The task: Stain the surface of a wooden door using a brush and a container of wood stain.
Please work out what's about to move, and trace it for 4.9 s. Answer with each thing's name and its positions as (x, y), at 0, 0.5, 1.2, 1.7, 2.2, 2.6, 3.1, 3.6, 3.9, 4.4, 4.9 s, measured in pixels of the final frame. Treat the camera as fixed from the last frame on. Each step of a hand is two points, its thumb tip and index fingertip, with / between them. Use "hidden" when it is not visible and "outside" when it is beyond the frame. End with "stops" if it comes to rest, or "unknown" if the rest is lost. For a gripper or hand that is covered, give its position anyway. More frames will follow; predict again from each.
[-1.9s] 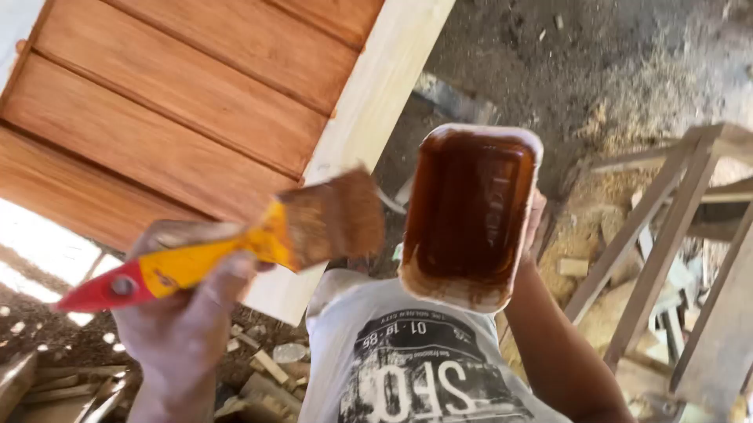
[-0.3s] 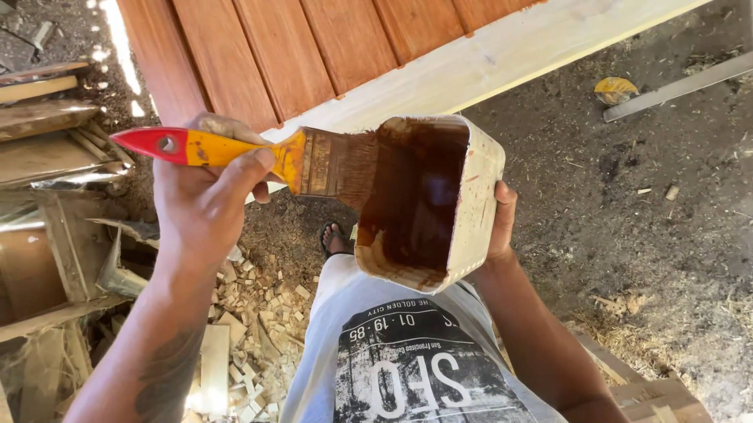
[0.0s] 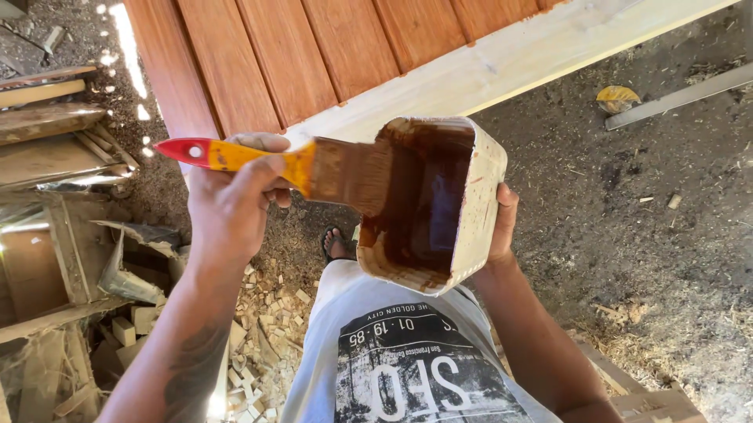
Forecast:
paintbrush with yellow and red handle: (282, 165) (278, 171) (330, 150) (202, 215) (416, 132) (424, 95) (322, 135) (203, 200) (172, 214) (271, 162) (428, 90)
white plastic container of wood stain: (429, 203) (492, 180) (549, 147) (567, 107) (667, 91) (691, 89) (610, 91) (486, 99) (479, 103) (559, 109) (686, 124)
left hand: (272, 159)/(279, 145) (256, 173)/(276, 157) (332, 148)/(330, 141) (210, 209)/(203, 202) (412, 134)/(405, 112) (435, 92)/(428, 87) (330, 130)/(323, 124) (208, 194)/(206, 191) (178, 208)/(176, 208) (274, 166)/(260, 145) (423, 97)/(416, 68)
right hand: (507, 183)/(449, 157) (518, 161)/(470, 148) (523, 89)/(480, 90) (559, 65)/(516, 71) (684, 55)/(614, 61) (715, 51)/(642, 56) (615, 56)/(561, 63) (477, 63)/(453, 66) (468, 63)/(446, 67) (556, 72)/(523, 75) (707, 45)/(654, 49)

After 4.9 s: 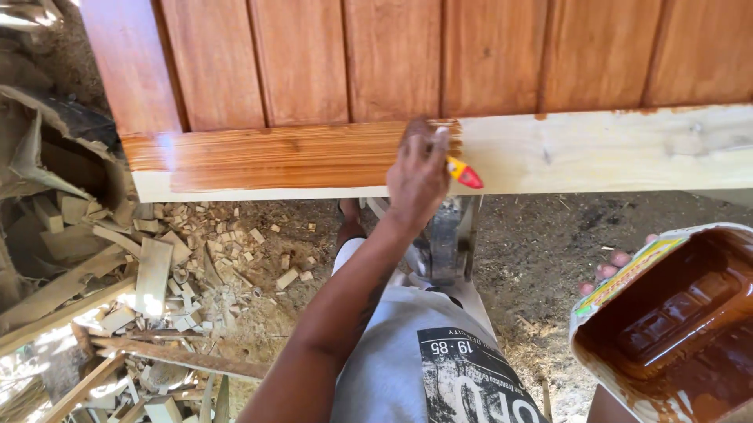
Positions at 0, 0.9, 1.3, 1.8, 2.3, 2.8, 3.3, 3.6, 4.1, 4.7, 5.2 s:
paintbrush with yellow and red handle: (447, 160) (298, 199) (156, 209) (173, 208) (186, 207) (243, 208) (444, 229) (466, 193) (274, 183) (96, 193) (196, 175)
white plastic container of wood stain: (673, 323) (616, 303) (506, 272) (457, 248) (464, 246) (528, 279) (655, 340) (678, 346) (614, 312) (477, 264) (465, 256)
left hand: (438, 162)/(443, 129) (304, 200)/(298, 184) (160, 205)/(156, 196) (163, 199)/(153, 187) (180, 200)/(159, 183) (240, 200)/(229, 185) (439, 230)/(440, 198) (474, 202)/(470, 176) (283, 183)/(274, 166) (105, 189)/(98, 185) (193, 180)/(171, 156)
right hand: (745, 261)/(698, 229) (641, 263)/(588, 226) (519, 223)/(492, 198) (467, 205)/(441, 182) (474, 197)/(445, 178) (540, 225)/(508, 201) (684, 297)/(645, 261) (717, 314)/(671, 275) (636, 262)/(598, 231) (491, 218)/(469, 196) (476, 210)/(456, 187)

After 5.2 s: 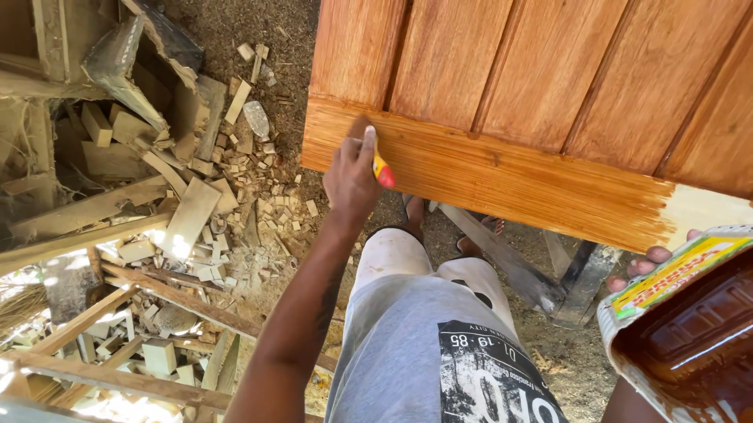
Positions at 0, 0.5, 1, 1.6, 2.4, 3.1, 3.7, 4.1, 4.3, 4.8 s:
paintbrush with yellow and red handle: (374, 154) (351, 142) (435, 163) (596, 202) (608, 203) (307, 145) (307, 164) (450, 198) (512, 215) (682, 264)
white plastic container of wood stain: (691, 327) (716, 332) outside outside outside (741, 367) (707, 353) outside outside outside
left hand: (365, 157)/(360, 128) (348, 138)/(340, 113) (429, 162)/(429, 133) (585, 200)/(604, 173) (621, 208)/(613, 195) (319, 144)/(312, 128) (307, 162)/(299, 151) (453, 204)/(449, 176) (509, 221)/(516, 193) (668, 277)/(692, 242)
right hand: (729, 289)/(692, 255) outside/(709, 255) outside outside outside outside/(747, 292) (743, 310)/(715, 275) outside outside outside

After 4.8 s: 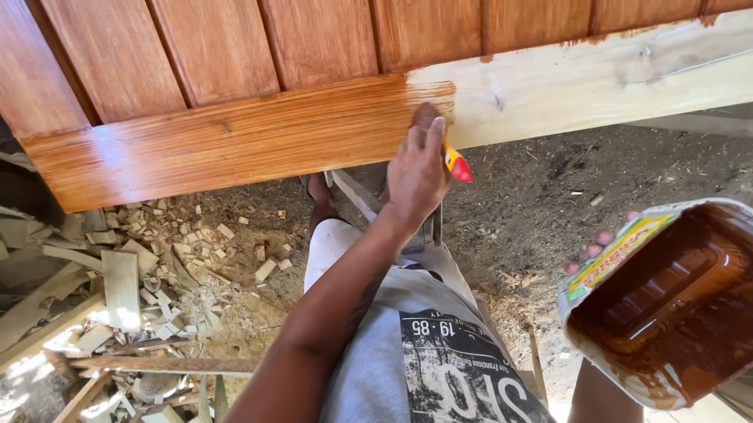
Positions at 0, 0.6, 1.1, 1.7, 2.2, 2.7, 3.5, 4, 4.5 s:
paintbrush with yellow and red handle: (445, 146) (321, 190) (203, 211) (63, 240) (140, 218) (336, 198) (387, 95) (309, 103) (159, 144)
white plastic container of wood stain: (662, 300) (623, 284) (511, 274) (412, 234) (457, 243) (599, 277) (679, 291) (681, 285) (606, 263)
left hand: (444, 164)/(438, 120) (329, 185)/(322, 171) (210, 208)/(198, 194) (67, 236)/(55, 227) (142, 211)/(114, 198) (331, 194)/(321, 167) (400, 93)/(389, 70) (321, 97)/(310, 78) (170, 142)/(153, 126)
right hand: (674, 257)/(633, 225) (654, 241)/(597, 212) (535, 224)/(486, 192) (414, 182)/(392, 157) (462, 186)/(434, 155) (634, 234)/(582, 203) outside/(730, 216) (745, 247)/(691, 211) (638, 231)/(590, 193)

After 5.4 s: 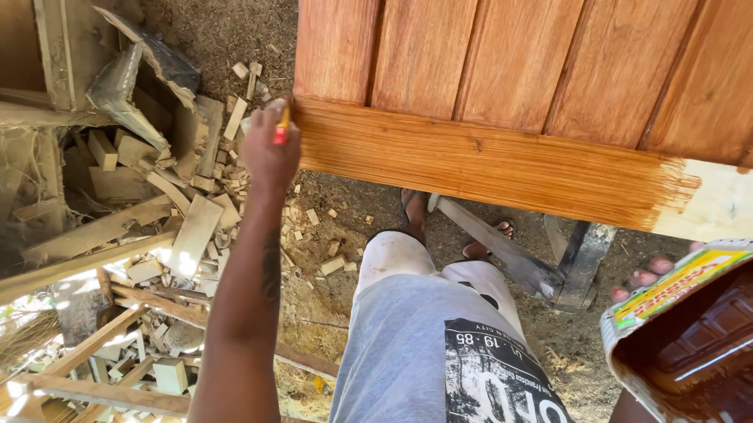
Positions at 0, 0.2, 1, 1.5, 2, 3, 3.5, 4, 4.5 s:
paintbrush with yellow and red handle: (285, 121) (329, 126) (623, 201) (567, 196) (333, 168) (605, 224) (624, 222) outside outside
white plastic container of wood stain: (692, 337) (703, 351) outside outside (745, 364) outside outside outside outside
left hand: (286, 125)/(276, 109) (334, 134)/(323, 108) (617, 204)/(628, 172) (576, 202)/(573, 180) (342, 169)/(335, 152) (602, 229)/(618, 208) (640, 222)/(629, 211) outside outside
right hand: (726, 297)/(693, 266) (738, 310)/(702, 274) outside outside outside/(744, 286) outside outside outside outside

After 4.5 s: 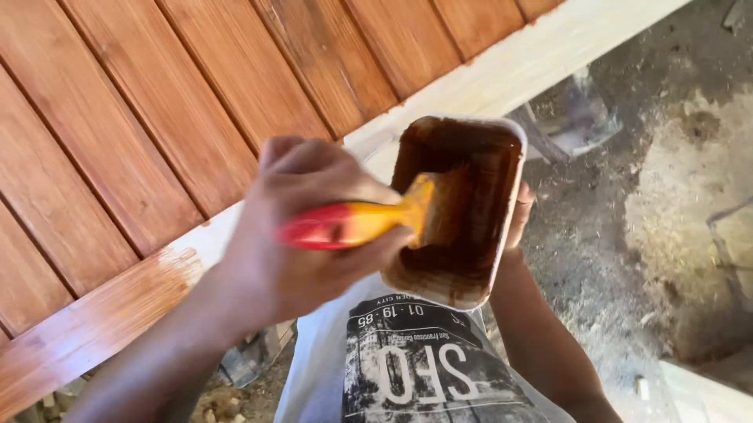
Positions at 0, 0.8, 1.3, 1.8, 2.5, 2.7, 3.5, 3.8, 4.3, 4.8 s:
paintbrush with yellow and red handle: (388, 217) (492, 19) (466, 38) (448, 39) (442, 53) (408, 73) (393, 156) (369, 176) (189, 288) (363, 190)
white plastic container of wood stain: (453, 211) (516, 106) (539, 93) (539, 97) (534, 97) (538, 100) (673, 59) (672, 75) (677, 68) (682, 63)
left hand: (397, 230)/(383, 201) (510, 30)/(486, 24) (473, 35)/(453, 26) (448, 35)/(438, 33) (437, 52)/(428, 46) (388, 74)/(385, 58) (405, 151)/(394, 139) (378, 172)/(368, 163) (197, 286)/(185, 277) (357, 190)/(355, 171)
right hand: (524, 179)/(469, 148) (601, 51)/(518, 49) (622, 28)/(528, 27) (616, 36)/(530, 34) (609, 39)/(530, 44) (609, 37)/(525, 47) (689, 54)/(624, 43) (645, 39)/(618, 48) unknown

